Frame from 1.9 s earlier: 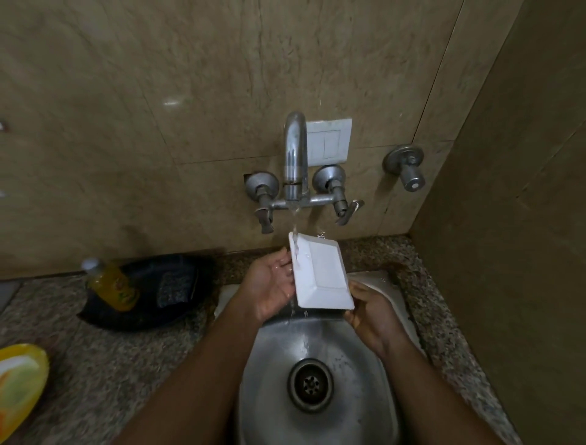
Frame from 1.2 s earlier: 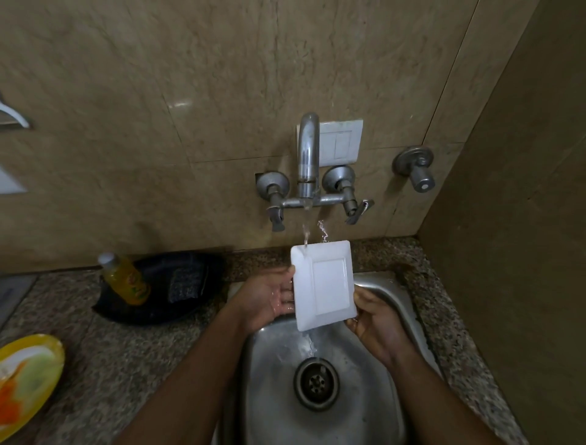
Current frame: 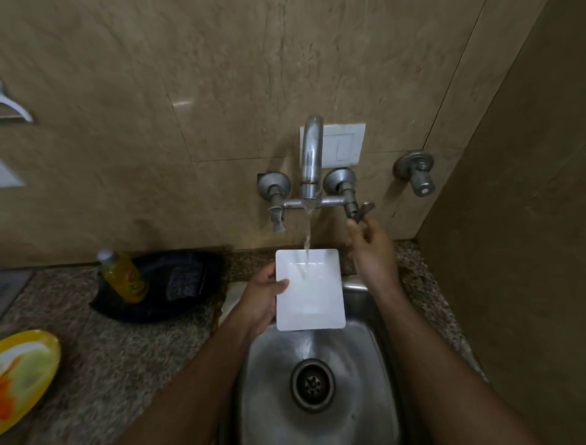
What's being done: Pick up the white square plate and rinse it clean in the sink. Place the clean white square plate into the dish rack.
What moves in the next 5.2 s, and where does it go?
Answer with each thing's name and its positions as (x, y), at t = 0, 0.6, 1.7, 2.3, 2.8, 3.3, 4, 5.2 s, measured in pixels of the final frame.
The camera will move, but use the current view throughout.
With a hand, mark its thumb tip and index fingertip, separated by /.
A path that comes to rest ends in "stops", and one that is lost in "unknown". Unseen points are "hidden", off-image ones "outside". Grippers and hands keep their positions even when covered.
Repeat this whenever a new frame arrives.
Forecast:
white square plate: (309, 289) (300, 284) (299, 303) (294, 303) (288, 307) (174, 326) outside outside
left hand: (288, 283)/(291, 266) (276, 286)/(277, 263) (263, 318)/(264, 301) (260, 318)/(259, 311) (254, 325)/(256, 317) (120, 361)/(126, 332) outside outside
right hand: (351, 221)/(347, 224) (345, 256)/(354, 231) (332, 313)/(326, 302) (326, 308)/(323, 297) (323, 311)/(320, 300) (173, 355)/(152, 333) outside outside

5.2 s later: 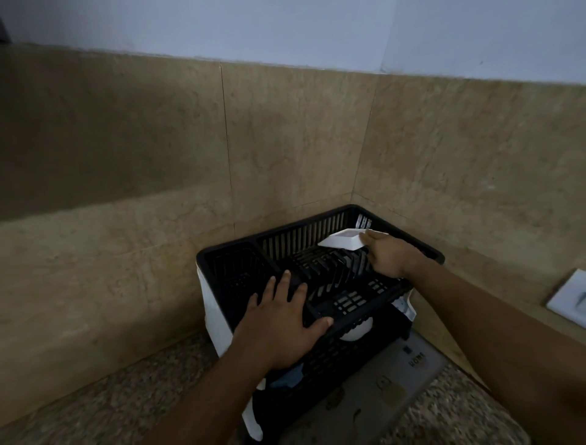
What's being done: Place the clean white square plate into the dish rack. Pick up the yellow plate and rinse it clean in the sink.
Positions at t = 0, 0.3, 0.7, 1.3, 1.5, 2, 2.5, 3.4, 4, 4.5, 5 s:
left hand: (330, 318)/(305, 279) (330, 319)/(304, 279) (333, 319)/(307, 279) (386, 387)/(376, 370) outside/(393, 427) outside outside unknown
right hand: (369, 254)/(364, 234) (367, 257)/(365, 232) (378, 256)/(374, 246) outside outside outside outside unknown

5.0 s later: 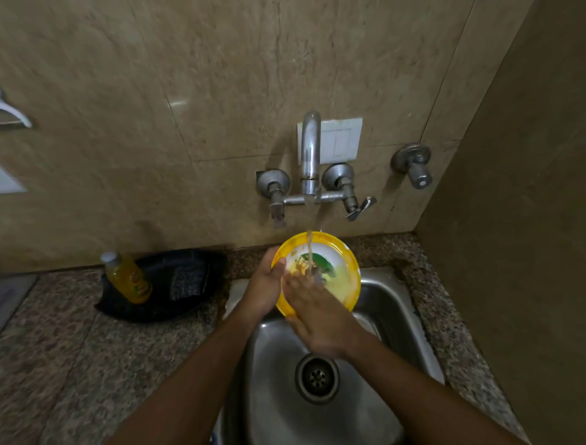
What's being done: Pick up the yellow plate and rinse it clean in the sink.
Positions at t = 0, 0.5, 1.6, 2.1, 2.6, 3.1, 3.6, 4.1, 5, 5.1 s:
yellow-rimmed round plate: (316, 275) (304, 280) (331, 299) (303, 301) (309, 286) (274, 285) (331, 283) (328, 306) (327, 301) (327, 300)
left hand: (286, 258)/(293, 251) (282, 263)/(289, 251) (297, 270)/(306, 275) (278, 264)/(281, 278) (292, 250)/(298, 253) (261, 244)/(259, 266) (297, 262)/(306, 262) (285, 325)/(294, 298) (292, 266)/(297, 270) (294, 263)/(303, 272)
right hand: (290, 316)/(285, 282) (358, 287)/(351, 275) (368, 295)/(361, 295) (340, 301)/(344, 315) (349, 296)/(345, 301) (313, 295)/(307, 288) (370, 278)/(366, 273) (368, 314)/(364, 308) (319, 303)/(323, 283) (298, 305)/(308, 283)

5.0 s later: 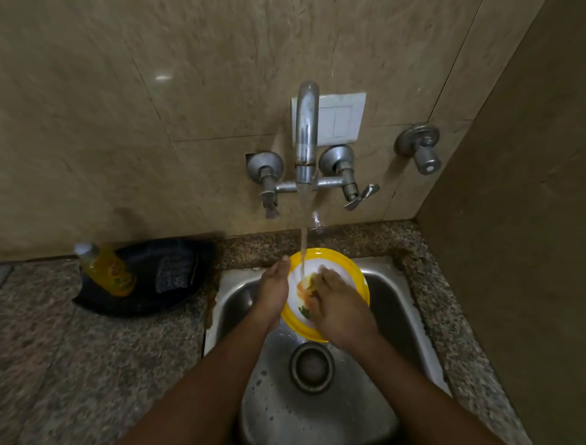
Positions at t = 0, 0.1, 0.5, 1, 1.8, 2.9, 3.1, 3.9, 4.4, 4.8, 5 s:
yellow-rimmed round plate: (323, 294) (323, 293) (316, 298) (319, 286) (326, 269) (319, 276) (324, 272) (317, 269) (299, 281) (301, 275) (295, 277)
left hand: (286, 257)/(291, 261) (288, 254)/(298, 263) (291, 251)/(297, 261) (292, 244)/(296, 250) (297, 230)/(308, 244) (285, 246)/(297, 258) (293, 239)/(304, 256) (294, 228)/(297, 244) (289, 232)/(277, 258) (281, 256)/(283, 254) (269, 248)/(280, 262)
right hand: (314, 297)/(319, 274) (292, 300)/(303, 275) (293, 318)/(286, 287) (288, 308)/(288, 277) (290, 325)/(291, 273) (296, 320)/(286, 281) (295, 326)/(289, 271) (313, 332)/(293, 284) (325, 320)/(306, 304) (302, 319)/(290, 308) (292, 331)/(289, 294)

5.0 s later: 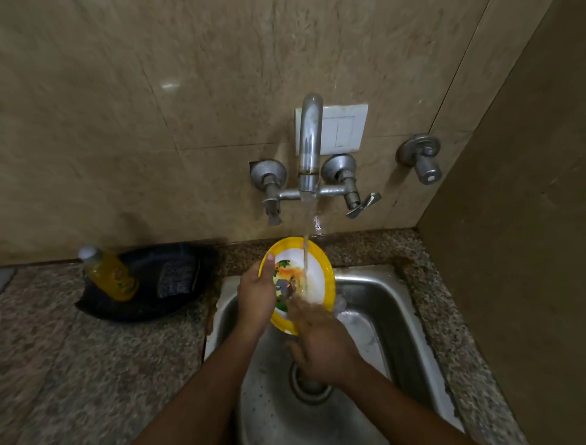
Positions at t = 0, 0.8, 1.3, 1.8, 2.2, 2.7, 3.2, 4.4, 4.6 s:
yellow-rimmed round plate: (297, 284) (308, 301) (312, 278) (330, 258) (346, 275) (319, 314) (286, 305) (304, 295) (300, 298)
left hand: (271, 255)/(281, 269) (283, 262)/(287, 281) (282, 252)/(291, 257) (294, 235)/(304, 239) (314, 234)/(324, 256) (283, 263)/(291, 282) (258, 256)/(246, 289) (288, 272)/(291, 274) (287, 253)/(299, 270)
right hand: (293, 339)/(290, 302) (279, 313)/(284, 277) (292, 342)/(286, 299) (318, 327)/(299, 284) (352, 312)/(333, 290) (294, 304)/(298, 266) (310, 295)/(317, 279) (328, 325)/(326, 285) (306, 291)/(313, 256)

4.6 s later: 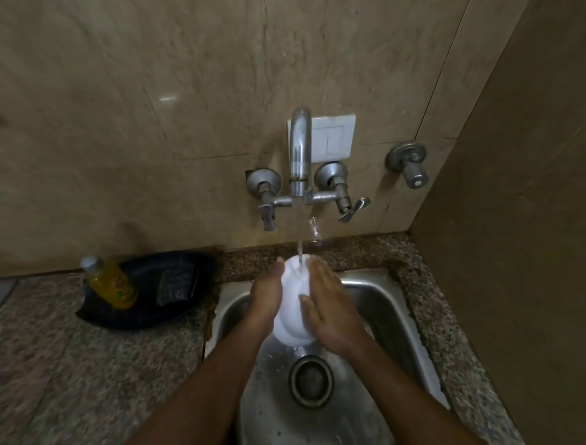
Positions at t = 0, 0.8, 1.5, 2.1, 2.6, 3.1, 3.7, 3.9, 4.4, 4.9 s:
yellow-rimmed round plate: (296, 301) (288, 301) (281, 290) (296, 301) (298, 301) (280, 289) (294, 292) (298, 291) (302, 284) (315, 289)
left hand: (283, 258)/(295, 274) (244, 273)/(256, 282) (241, 261)/(254, 270) (283, 267)/(280, 280) (277, 274)/(279, 283) (257, 258)/(264, 271) (265, 262)/(275, 276) (270, 261)/(276, 277) (280, 253)/(287, 270) (292, 259)/(304, 265)
right hand: (301, 294)/(308, 259) (327, 274)/(313, 277) (311, 269)/(307, 281) (314, 271)/(310, 278) (319, 273)/(316, 278) (302, 283)/(309, 253) (281, 296)/(289, 257) (285, 293)/(293, 254) (290, 292)/(295, 257) (342, 277)/(341, 267)

